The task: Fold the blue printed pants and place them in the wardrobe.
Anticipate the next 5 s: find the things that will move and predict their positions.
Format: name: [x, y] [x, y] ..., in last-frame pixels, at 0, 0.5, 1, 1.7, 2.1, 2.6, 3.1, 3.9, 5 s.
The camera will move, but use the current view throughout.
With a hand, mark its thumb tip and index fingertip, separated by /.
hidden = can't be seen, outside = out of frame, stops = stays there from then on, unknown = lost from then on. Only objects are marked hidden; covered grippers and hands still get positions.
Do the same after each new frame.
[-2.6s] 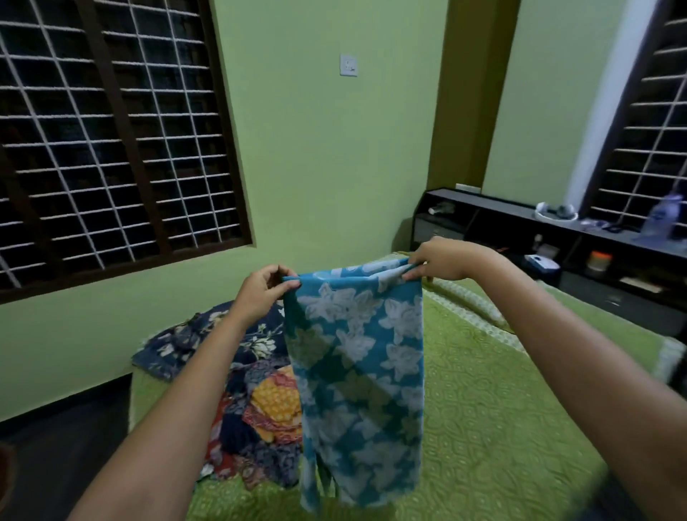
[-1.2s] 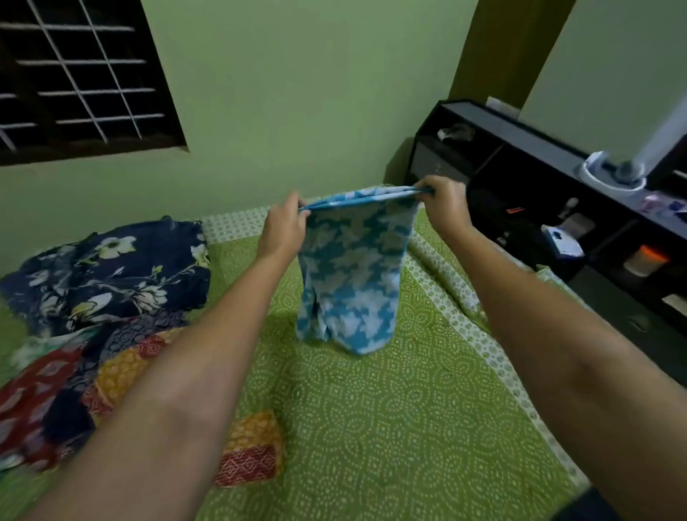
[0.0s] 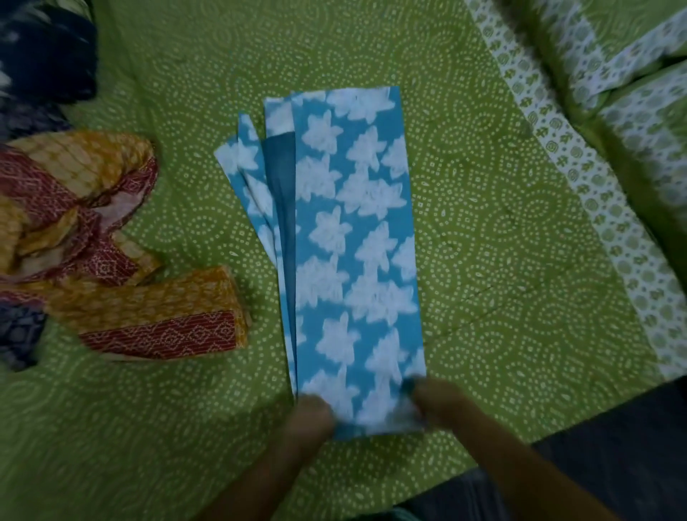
blue garment with white flower print: hidden [354, 282] [350, 277] [348, 293] [343, 294] [319, 291] [318, 287] [344, 279] [327, 285]

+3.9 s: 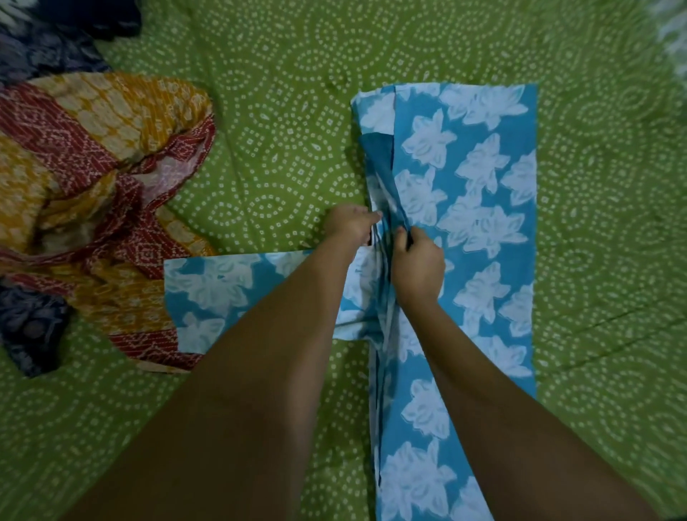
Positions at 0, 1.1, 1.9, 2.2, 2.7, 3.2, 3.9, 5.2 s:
blue garment with white flower print: [451, 290] [439, 299] [431, 309] [433, 313] [447, 323] [457, 314] [450, 304] [442, 231]
left hand: [380, 212]/[374, 215] [234, 215]/[243, 190] [178, 327]/[181, 295] [183, 339]/[150, 299] [227, 288]/[211, 287] [412, 317]/[407, 295] [423, 361]/[389, 299] [380, 283]/[379, 295]
right hand: [407, 228]/[405, 250] [339, 281]/[340, 242] [339, 349]/[328, 332] [308, 365]/[299, 337] [344, 313]/[349, 285] [471, 330]/[475, 311] [504, 340]/[496, 335] [494, 278]/[480, 298]

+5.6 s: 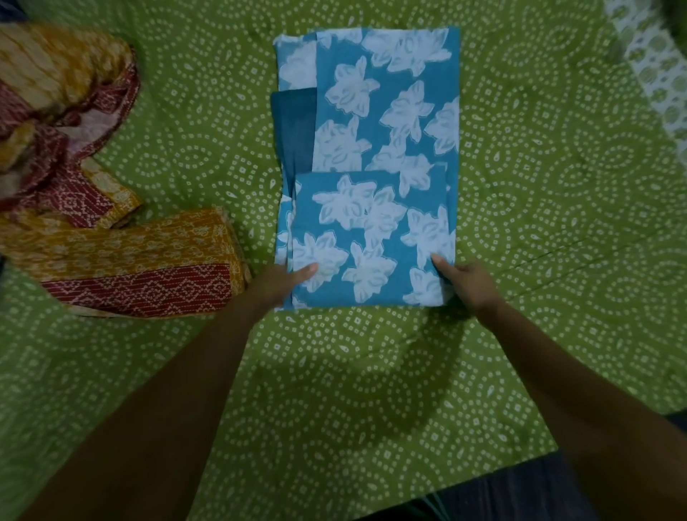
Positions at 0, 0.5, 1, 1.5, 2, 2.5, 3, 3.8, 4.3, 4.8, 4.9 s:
blue garment with white flower print: [367, 177] [364, 275] [363, 270] [366, 262] [368, 196] [368, 193] [365, 196] [367, 195] [488, 347] hidden hidden
left hand: [318, 263]/[315, 266] [312, 310]/[309, 314] [285, 284]/[305, 250] [316, 288]/[334, 267] [309, 227]/[309, 230] [303, 168]/[292, 180] [365, 173]/[363, 136] [316, 164]/[305, 178] [396, 295]/[365, 325] unknown
right hand: [431, 253]/[431, 277] [421, 325]/[432, 330] [448, 319]/[436, 282] [420, 287]/[398, 270] [431, 225]/[424, 236] [435, 177]/[429, 179] [372, 168]/[386, 136] [433, 189]/[437, 198] outside unknown

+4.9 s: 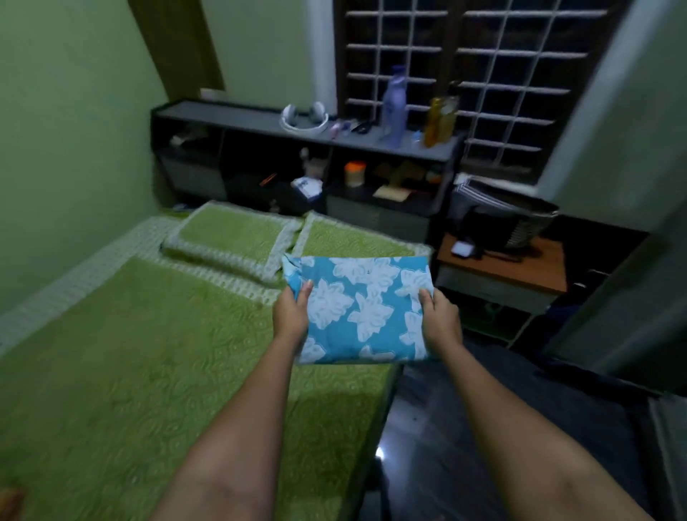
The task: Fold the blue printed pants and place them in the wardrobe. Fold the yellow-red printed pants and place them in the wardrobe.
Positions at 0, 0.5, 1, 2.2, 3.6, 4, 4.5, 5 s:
blue garment with white flower print: [363, 308] [593, 244] outside outside outside hidden hidden hidden
left hand: [317, 276]/[318, 283] [553, 195]/[545, 201] outside outside outside outside unknown
right hand: [430, 285]/[427, 299] outside/[674, 247] outside outside outside outside outside unknown

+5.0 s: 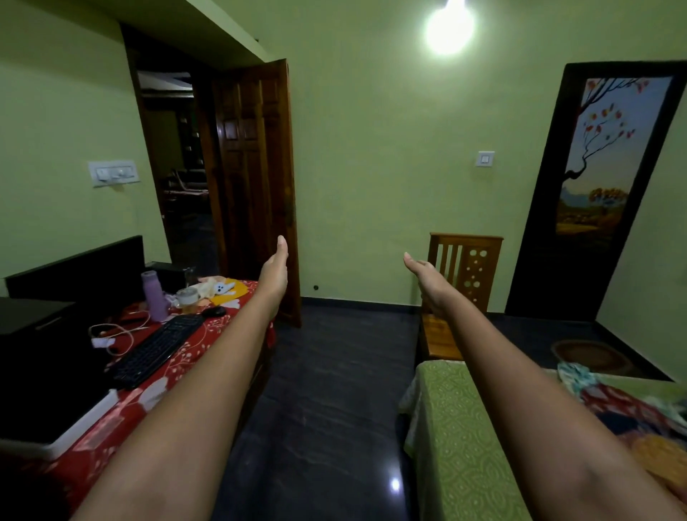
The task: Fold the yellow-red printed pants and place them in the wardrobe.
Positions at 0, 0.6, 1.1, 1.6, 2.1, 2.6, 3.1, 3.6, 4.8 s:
yellow and red printed garment: [660, 460] [660, 460] [660, 460] [660, 460] [660, 460] [660, 460] [660, 460] [655, 481] [584, 322]
left hand: [283, 234]/[287, 246] [332, 187]/[334, 197] [380, 172]/[382, 178] [478, 178]/[486, 187] [530, 187]/[544, 196] [589, 255]/[595, 271] [597, 413]/[601, 419] [600, 453]/[610, 463] [629, 254]/[622, 269]
right hand: [401, 250]/[413, 259] [401, 204]/[412, 215] [432, 187]/[442, 195] [534, 202]/[554, 214] [560, 221]/[587, 239] [621, 290]/[646, 320] [635, 460]/[651, 480] [594, 494]/[606, 511] [640, 258]/[643, 265]

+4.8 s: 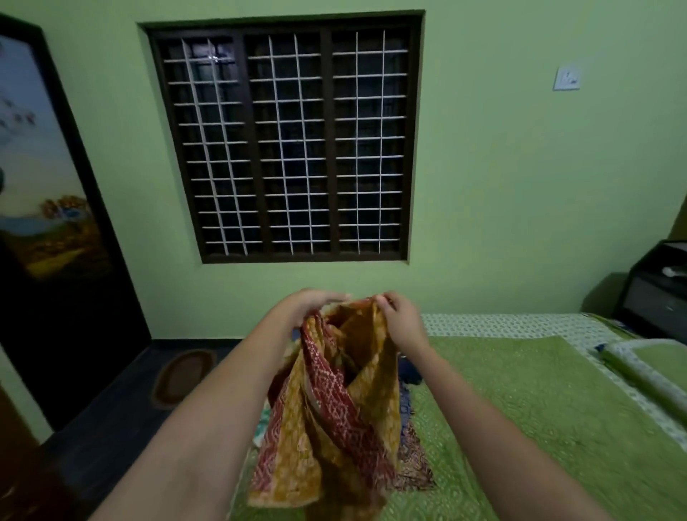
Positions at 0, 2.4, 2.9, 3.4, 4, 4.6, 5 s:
yellow and red printed garment: [335, 403] hidden [283, 397] [301, 365] [288, 393] [274, 428] [293, 400]

